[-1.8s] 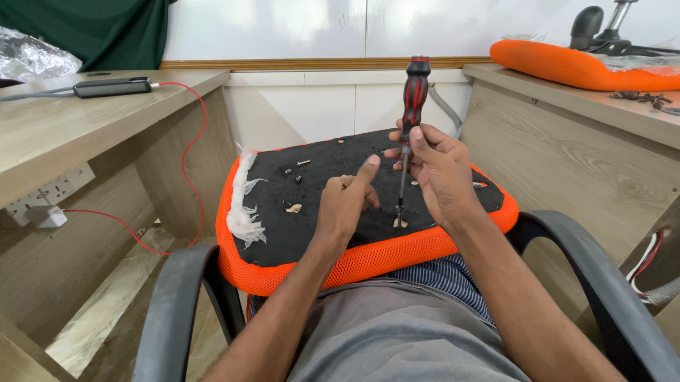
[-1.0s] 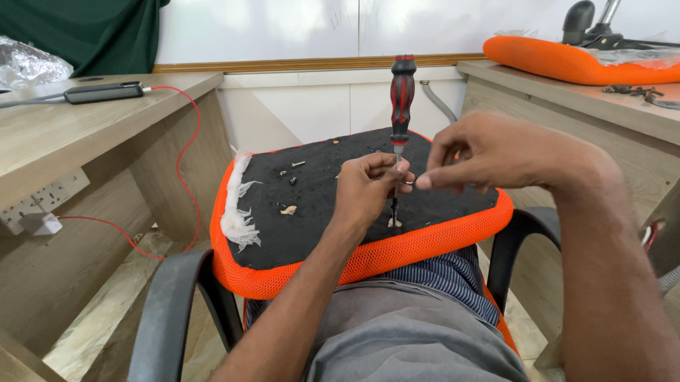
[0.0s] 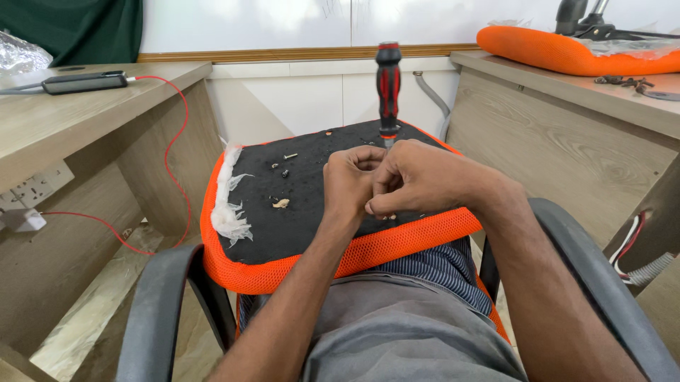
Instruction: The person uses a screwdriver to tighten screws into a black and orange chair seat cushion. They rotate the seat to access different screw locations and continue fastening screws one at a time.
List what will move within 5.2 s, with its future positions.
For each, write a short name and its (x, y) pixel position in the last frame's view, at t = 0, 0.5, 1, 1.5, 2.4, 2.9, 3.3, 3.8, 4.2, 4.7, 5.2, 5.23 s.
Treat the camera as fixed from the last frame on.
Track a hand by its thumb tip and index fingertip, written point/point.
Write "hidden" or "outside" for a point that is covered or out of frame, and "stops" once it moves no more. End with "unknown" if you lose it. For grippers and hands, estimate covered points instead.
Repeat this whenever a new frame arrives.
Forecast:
left hand: (393, 168)/(390, 160) (391, 168)/(393, 158) (392, 174)/(388, 164) (391, 173)/(389, 165) (398, 178)/(396, 175) (393, 185)/(397, 183) (395, 187)/(396, 186) (397, 189)/(397, 185) (396, 189)/(396, 183) (397, 192)/(396, 183) (397, 209)/(396, 183) (397, 208)/(396, 182)
right hand: (371, 211)/(389, 216) (380, 214)/(396, 217) (377, 218)/(393, 218) (384, 208)/(398, 214) (410, 114)/(387, 118) (411, 117)/(388, 116) (398, 118)/(388, 121) (399, 118)/(390, 122) (395, 120)/(386, 116) (396, 120)/(382, 113) (396, 121)/(386, 111) (399, 120)/(388, 110)

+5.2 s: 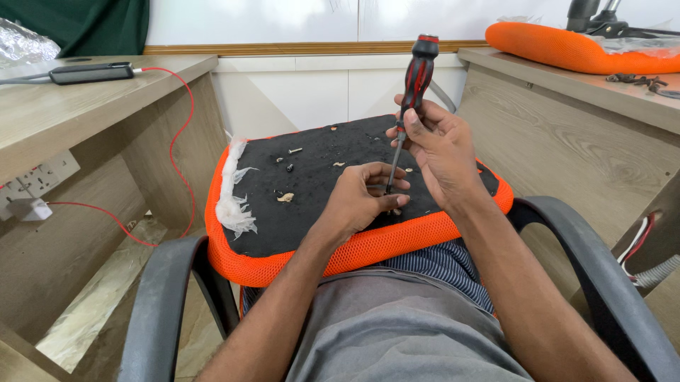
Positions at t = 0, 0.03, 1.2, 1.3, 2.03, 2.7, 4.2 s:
red and black screwdriver: (410, 104) (411, 104) (428, 129) (429, 129) (359, 181) (344, 189) (486, 171)
black screw: (388, 193) (388, 193) hidden hidden hidden hidden (293, 158)
left hand: (403, 203)/(402, 177) (403, 203)/(403, 176) (312, 190)/(303, 187) (308, 186)/(299, 188) (299, 145)/(316, 157) (263, 150)/(268, 164) (377, 255)/(381, 195)
right hand: (406, 113)/(396, 103) (408, 112)/(397, 102) (406, 131)/(412, 123) (406, 132)/(412, 126) (335, 198)/(334, 168) (313, 216)/(311, 186) (454, 166)/(475, 169)

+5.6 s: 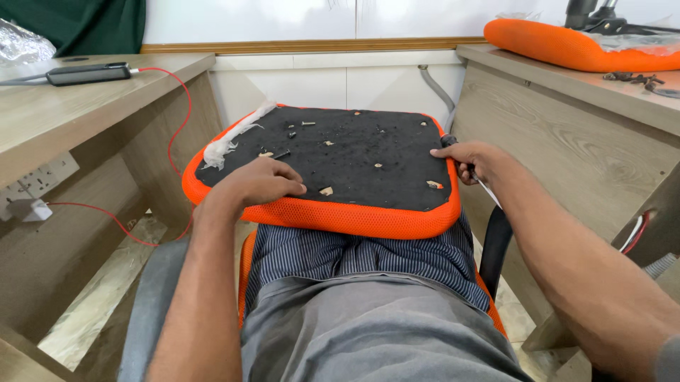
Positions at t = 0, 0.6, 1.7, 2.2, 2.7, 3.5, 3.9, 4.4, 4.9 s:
red and black screwdriver: (467, 167) (483, 164) (414, 183) (411, 167) (393, 103) (364, 109) (363, 107) (356, 109) (354, 119)
black and orange seat cushion: (331, 164) (344, 175) (354, 182) (358, 186) (363, 190) stops
black screw: (378, 166) (378, 166) (378, 166) (378, 166) (378, 166) (360, 189) (357, 188) (360, 188) (364, 190)
left hand: (300, 189)/(297, 185) (294, 188)/(285, 167) (277, 175)/(267, 186) (262, 176)/(245, 164) (362, 177)/(367, 170) (362, 176)/(365, 174) (359, 177)/(364, 172) stops
right hand: (430, 152)/(452, 158) (448, 169)/(469, 185) (383, 197)/(422, 194) (386, 180)/(424, 184) (359, 87)/(383, 102) (336, 72)/(345, 101) (331, 74)/(350, 103) (326, 94)/(347, 114) (347, 134)/(351, 118)

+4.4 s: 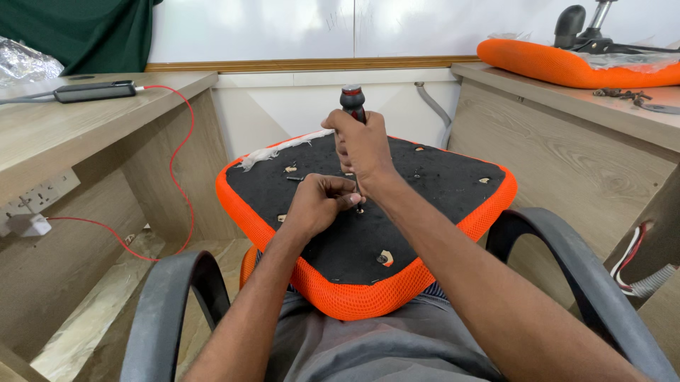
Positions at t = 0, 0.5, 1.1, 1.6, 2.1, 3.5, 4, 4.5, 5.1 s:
red and black screwdriver: (355, 133) (353, 142) (358, 140) stops
right hand: (326, 119)/(346, 138) (346, 156)/(349, 141) (355, 162)/(356, 150) (354, 172)/(359, 159) (355, 172)/(356, 160) (361, 170)/(355, 158) (357, 171)/(357, 161) stops

